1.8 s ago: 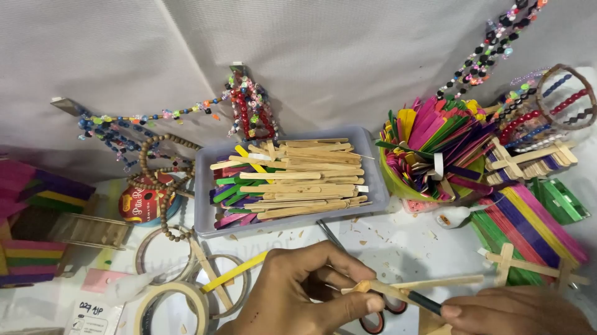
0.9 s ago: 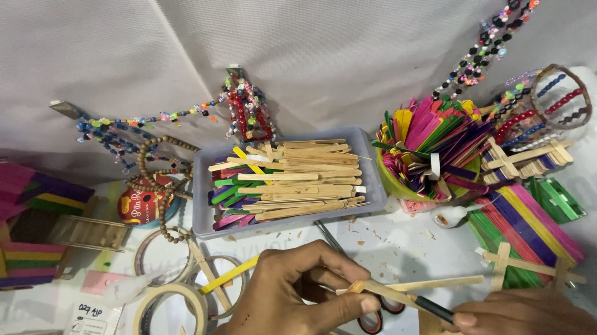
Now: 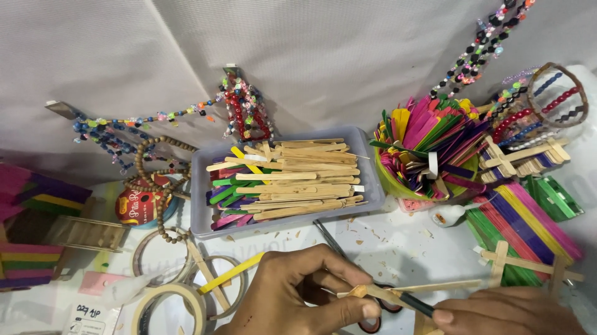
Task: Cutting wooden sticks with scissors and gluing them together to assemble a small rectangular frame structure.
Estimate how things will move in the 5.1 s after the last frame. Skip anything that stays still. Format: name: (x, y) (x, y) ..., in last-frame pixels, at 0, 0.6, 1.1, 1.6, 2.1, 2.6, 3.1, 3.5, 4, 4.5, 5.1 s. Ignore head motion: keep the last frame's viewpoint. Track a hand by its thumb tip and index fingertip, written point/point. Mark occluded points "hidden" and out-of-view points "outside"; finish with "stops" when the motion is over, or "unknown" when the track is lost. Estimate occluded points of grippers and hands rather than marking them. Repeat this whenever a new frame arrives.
rectangular wooden stick frame with corner braces: (409, 312) (339, 276) (332, 292) (293, 306) (216, 279) stops
plain wooden craft stick: (420, 288) (359, 218) (364, 236) (393, 242) (351, 276) (308, 232) (305, 227) (317, 222) (366, 269) (364, 263) (352, 242)
black pencil: (420, 306) (456, 316) (370, 267) stops
scissors with black and red handles: (362, 290) (362, 290) (362, 290) (362, 290) (362, 290) (359, 281) outside (377, 292) (362, 288) (365, 285) (376, 275)
left hand: (377, 306)/(367, 289) (316, 246)/(303, 228) (319, 255)/(309, 242) (303, 283)/(302, 262) (325, 275)/(322, 280) (300, 240)/(282, 244) (295, 231)/(282, 202) (293, 226)/(282, 212) (345, 266)/(321, 243) (342, 262)/(314, 256) (355, 274)/(350, 266)
right hand: outside/(439, 308) (449, 332)/(468, 325) (416, 293)/(408, 233) (444, 249)/(429, 265) (394, 293)/(384, 280) (385, 317)/(380, 295) outside/(387, 323) outside/(395, 291) (399, 315)/(365, 301) outside/(368, 301) outside/(377, 274)

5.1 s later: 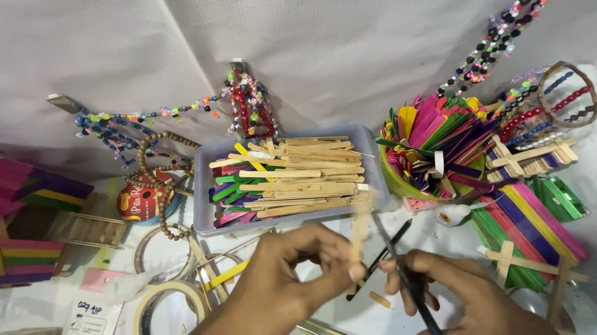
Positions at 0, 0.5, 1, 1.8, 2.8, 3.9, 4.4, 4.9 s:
plain wooden craft stick: (359, 237) (319, 266) (357, 291) (367, 295) (365, 295) (355, 280) (357, 284) (359, 286)
scissors with black and red handles: (399, 268) (396, 277) (419, 277) (391, 278) (389, 276) (383, 262) (384, 265) (385, 268)
left hand: (362, 270)/(357, 261) (351, 262)/(321, 267) (362, 315)/(373, 268) (377, 276)/(376, 272) (374, 275)/(372, 263) (367, 260)/(371, 247) (368, 263)/(371, 250) (369, 267)/(372, 265)
right hand: outside/(383, 271) (412, 320)/(377, 298) outside/(388, 289) outside/(370, 288) outside/(363, 287) outside/(360, 270) outside/(362, 274) outside/(366, 275)

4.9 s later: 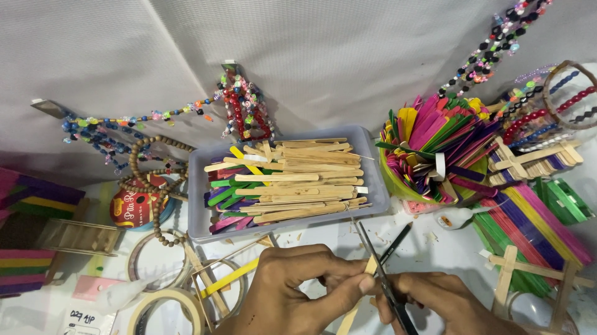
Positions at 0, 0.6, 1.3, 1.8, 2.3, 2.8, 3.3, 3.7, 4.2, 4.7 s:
plain wooden craft stick: (357, 298) (357, 299) (366, 307) (368, 292) (422, 278) (341, 193) (360, 209) (371, 264) (372, 264) (330, 223)
scissors with black and red handles: (384, 281) (385, 281) (388, 281) (428, 263) (497, 242) (445, 258) (407, 274) (502, 241) (491, 250) (387, 281)
left hand: (368, 278)/(371, 275) (369, 278)/(372, 275) (375, 291)/(379, 280) (359, 277)/(344, 262) (380, 297)/(381, 280) (325, 237)/(320, 232) (336, 248)/(332, 242) (346, 263)/(348, 262) (354, 257)/(357, 264) (285, 221)/(298, 232)
right hand: outside/(366, 284) outside/(365, 288) outside/(375, 302) (402, 322)/(394, 274) (434, 283)/(448, 258) (409, 306)/(416, 269) (384, 329)/(388, 285) (443, 277)/(451, 243) (426, 277)/(440, 263) outside/(378, 303)

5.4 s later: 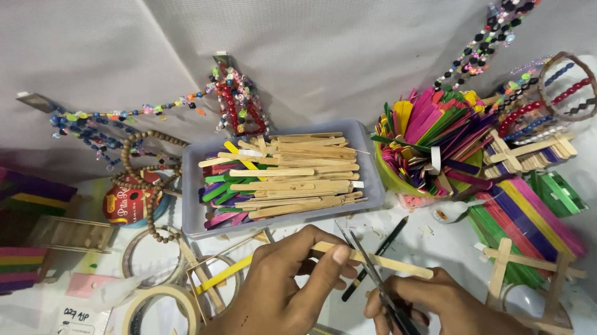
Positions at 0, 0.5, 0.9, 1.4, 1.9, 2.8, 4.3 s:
left hand: (342, 247)/(349, 264) (342, 254)/(347, 268) (342, 257)/(347, 266) (342, 258)/(349, 268) (342, 261)/(347, 270) (343, 256)/(349, 273) (348, 262)/(351, 268)
right hand: outside/(370, 318) outside/(372, 320) outside/(374, 321) outside/(375, 325) outside/(375, 322) outside/(377, 324) (381, 334)/(368, 304)

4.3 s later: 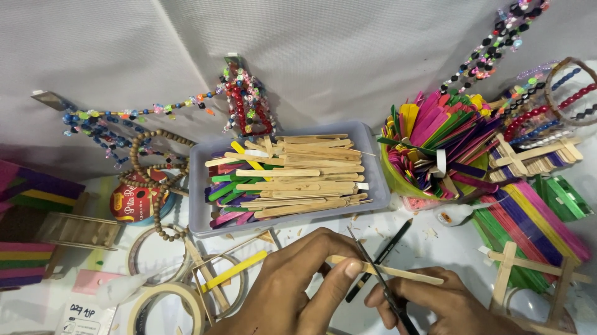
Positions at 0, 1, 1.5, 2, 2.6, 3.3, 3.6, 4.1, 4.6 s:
rectangular wooden stick frame with corner braces: (236, 270) (236, 270) (263, 296) (366, 269) outside (395, 255) (399, 243) (392, 271) (389, 290)
plain wooden craft stick: (385, 270) (293, 228) (251, 269) (309, 274) (416, 285) (427, 233) (442, 222) (417, 245) (408, 253)
scissors with black and red handles: (384, 287) (421, 268) stops
left hand: (356, 261)/(358, 267) (283, 258)/(297, 201) (240, 273)/(245, 267) (299, 270)/(304, 274) (424, 296)/(428, 281) (320, 197)/(338, 180) (261, 177)/(277, 133) (356, 231)/(360, 210) (339, 236)/(361, 256)
right hand: (386, 334)/(373, 304) (343, 321)/(316, 291) (325, 304)/(321, 298) (413, 319)/(400, 301) (418, 283)/(437, 274) (432, 246)/(444, 247) (448, 238)/(456, 237) (424, 256)/(435, 257) (417, 266)/(428, 266)

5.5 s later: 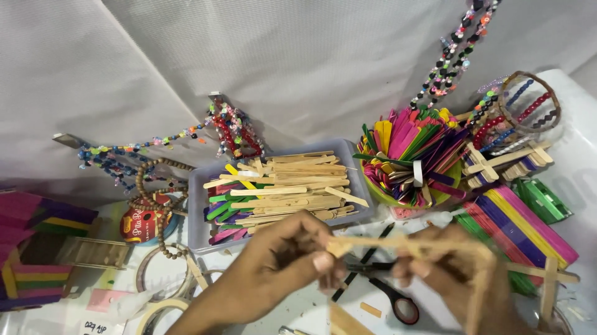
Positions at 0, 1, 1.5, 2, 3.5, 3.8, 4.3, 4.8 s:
rectangular wooden stick frame with corner braces: (406, 284) (359, 292) (391, 227) (421, 240) (394, 281) (398, 284) (400, 283) (397, 278)
plain wooden craft stick: (410, 253) (395, 273) (410, 293) hidden (382, 287) (371, 279) (370, 275) (370, 269)
left hand: (329, 261)/(327, 256) (363, 264)/(371, 265) (347, 277)/(350, 268) (366, 293)/(371, 283) (351, 275)/(351, 278) (354, 276)/(360, 279) (355, 274)/(359, 277) (357, 274)/(357, 274)
right hand: (415, 270)/(421, 269) (396, 289)/(402, 281) (403, 302)/(408, 284) (381, 293)/(387, 280) (390, 287)/(400, 261) (380, 280)/(406, 272) (376, 275)/(386, 267) (376, 272)/(380, 260)

